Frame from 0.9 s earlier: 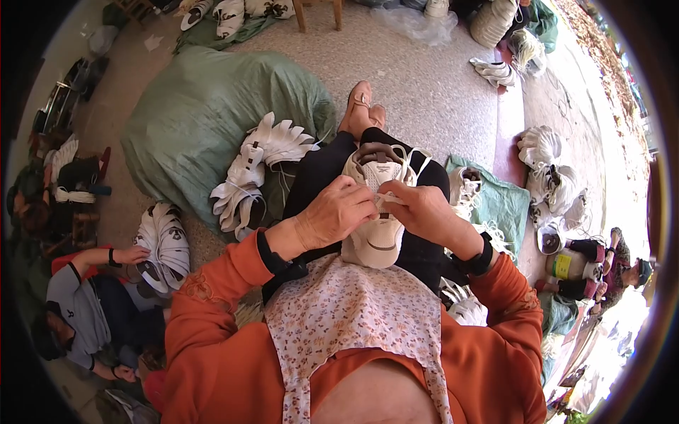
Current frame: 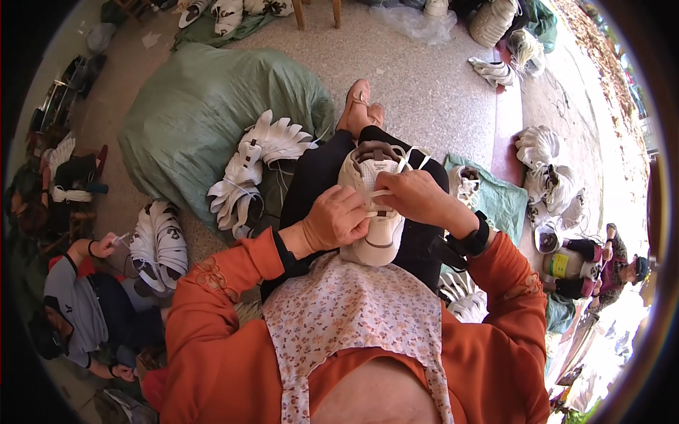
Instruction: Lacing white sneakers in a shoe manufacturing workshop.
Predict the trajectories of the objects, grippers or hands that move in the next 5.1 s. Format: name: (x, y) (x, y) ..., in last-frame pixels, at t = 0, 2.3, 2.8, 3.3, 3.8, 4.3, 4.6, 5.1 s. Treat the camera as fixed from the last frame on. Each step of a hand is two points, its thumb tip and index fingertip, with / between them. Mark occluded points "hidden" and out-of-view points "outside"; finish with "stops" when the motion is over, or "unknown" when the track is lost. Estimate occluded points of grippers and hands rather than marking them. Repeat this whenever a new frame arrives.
white shoelace: (378, 201) (406, 188) (375, 205) (390, 213) (389, 213) (395, 215) (398, 215) (402, 218)
left hand: (362, 215)/(360, 214) (333, 141)/(348, 148) (283, 205)/(278, 206) (390, 205)/(392, 196) (388, 208)/(391, 203) (388, 209)/(393, 203) (391, 210)/(395, 205) (394, 214)/(399, 208)
right hand: (379, 202)/(384, 190) (643, 217)/(641, 211) (500, 192)/(492, 191) (409, 214)/(408, 210) (402, 218)/(400, 219) (411, 221)/(408, 193) (410, 214)/(412, 197) (409, 215)/(409, 199)

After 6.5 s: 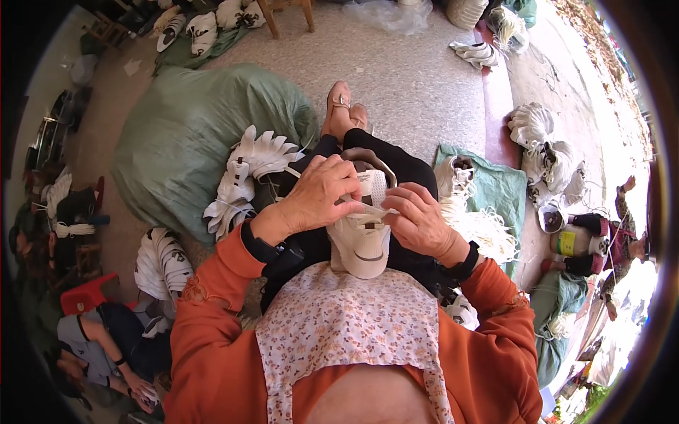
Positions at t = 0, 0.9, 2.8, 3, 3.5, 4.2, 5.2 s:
white shoelace: (367, 215) (351, 207) (366, 217) (357, 222) (352, 226) (356, 219) (372, 215)
left hand: (357, 209)/(352, 197) (292, 196)/(317, 199) (343, 220)/(333, 225) (339, 220)/(330, 227) (343, 218)/(333, 224) (344, 224)/(343, 204) (353, 228)/(347, 222)
right hand: (394, 225)/(387, 213) (378, 213)/(378, 206) (566, 375)/(562, 408) (386, 248)/(374, 228) (365, 222)/(363, 216) (367, 210)/(368, 206) (447, 129)/(444, 137)

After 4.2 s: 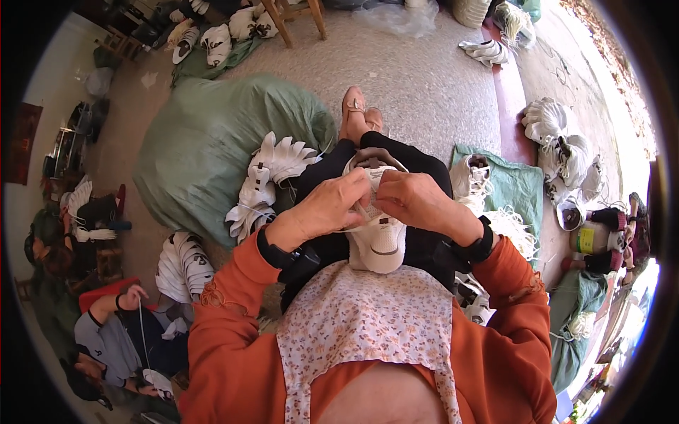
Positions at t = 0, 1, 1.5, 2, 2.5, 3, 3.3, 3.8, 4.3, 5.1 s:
white shoelace: (373, 216) (389, 212) (398, 207) (398, 207) (398, 204) (380, 209) (382, 209) (395, 225) (384, 214) (394, 210)
left hand: (361, 221)/(360, 201) (370, 225)/(365, 219) (374, 232)/(376, 215) (373, 212)/(382, 193) (404, 262)/(428, 247) (255, 228)/(244, 216) (335, 206)/(340, 194) (402, 206)/(386, 204) (336, 245)/(323, 250) (389, 198)/(392, 188)
right hand: (383, 207)/(385, 203) (458, 125)/(455, 133) (580, 134)/(582, 135) (578, 136)/(569, 126) (575, 142)/(570, 130) (538, 165)/(535, 160) (448, 171)/(441, 172) (410, 270)/(405, 272) (463, 250)/(455, 251) (420, 206)/(418, 203)

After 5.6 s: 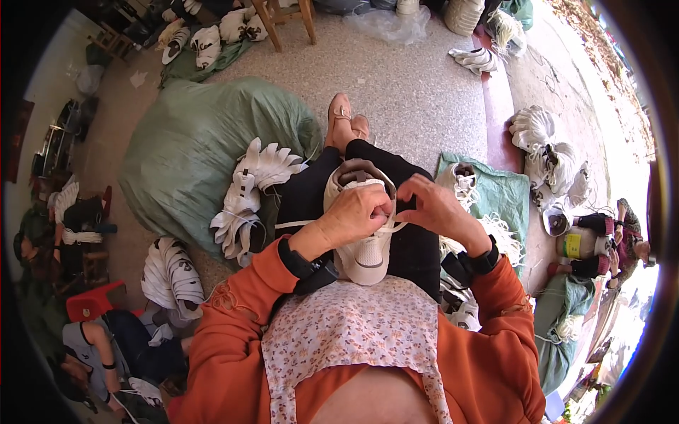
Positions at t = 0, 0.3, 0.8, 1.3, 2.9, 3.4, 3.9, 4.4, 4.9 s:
white shoelace: (384, 227) (386, 226) (382, 224) (366, 218) (376, 221) (376, 222) (364, 222) stops
left hand: (383, 215)/(384, 211) (385, 216)/(385, 211) (369, 201)/(369, 197) (220, 175)/(217, 174) (379, 212)/(369, 200) (380, 213)/(367, 204) (358, 161)/(366, 166) (316, 226)/(332, 245) (181, 218)/(191, 216)
right hand: (401, 217)/(400, 208) (400, 219)/(394, 198) (398, 218)/(398, 202) (399, 210)/(390, 202) (396, 225)/(400, 217) (407, 214)/(407, 221) (398, 216)/(393, 225) (380, 191)/(388, 187) (500, 188)/(486, 207)

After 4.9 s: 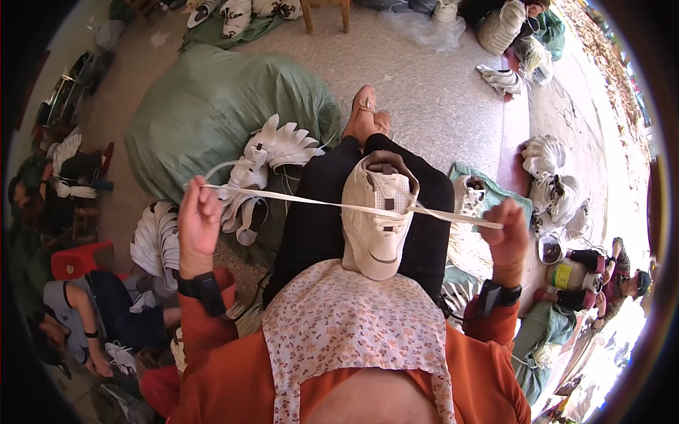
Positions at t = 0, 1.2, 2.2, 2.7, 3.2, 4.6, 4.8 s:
white shoelace: (386, 214) (378, 215) (377, 216) (372, 215) (375, 217) (413, 203) (445, 223)
left hand: (191, 183)/(202, 182) (357, 210)/(355, 215) (364, 209)/(367, 196) (360, 213)/(369, 195) (369, 221)/(373, 200) (414, 213)/(424, 185) (440, 238)/(436, 237)
right hand: (518, 206)/(502, 221) (397, 209)/(396, 202) (388, 213)/(380, 206) (384, 209)/(379, 202) (393, 204)/(390, 195) (642, 220)/(632, 206) (651, 220)/(650, 191)

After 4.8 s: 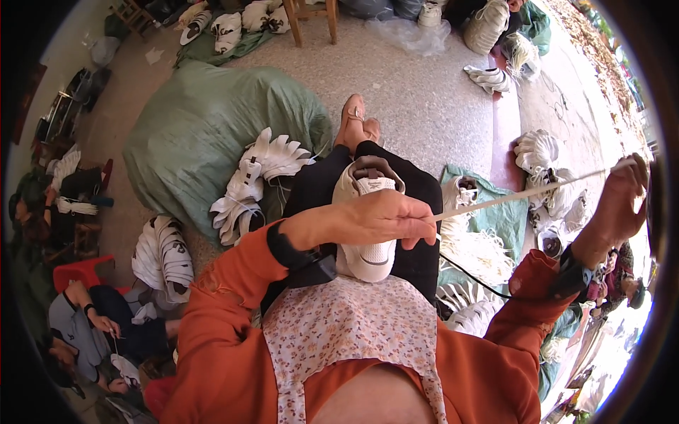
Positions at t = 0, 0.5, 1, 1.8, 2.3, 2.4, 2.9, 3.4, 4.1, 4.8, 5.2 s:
white shoelace: (430, 220) (379, 215) (378, 215) (377, 216) (372, 217) (372, 217) (372, 216) (371, 219) (374, 211) (378, 207) (377, 194)
left hand: (425, 235)/(423, 235) (113, 161)/(118, 168) (340, 159)/(347, 172) (384, 189)/(383, 175) (384, 187)/(389, 177) (384, 187)/(388, 177) (386, 185)/(387, 180) (382, 190)/(388, 183) (381, 172)/(387, 159) (370, 211)/(372, 207) (367, 207)/(367, 202)
right hand: (645, 199)/(641, 169) (413, 227)/(418, 223) (556, 205)/(551, 214) (411, 212)/(408, 205) (388, 219)/(388, 215) (386, 217)/(386, 212) (389, 208)/(390, 201) (377, 196)/(377, 197) (431, 164)/(429, 157) (391, 210)/(390, 203) (387, 208)/(388, 202)

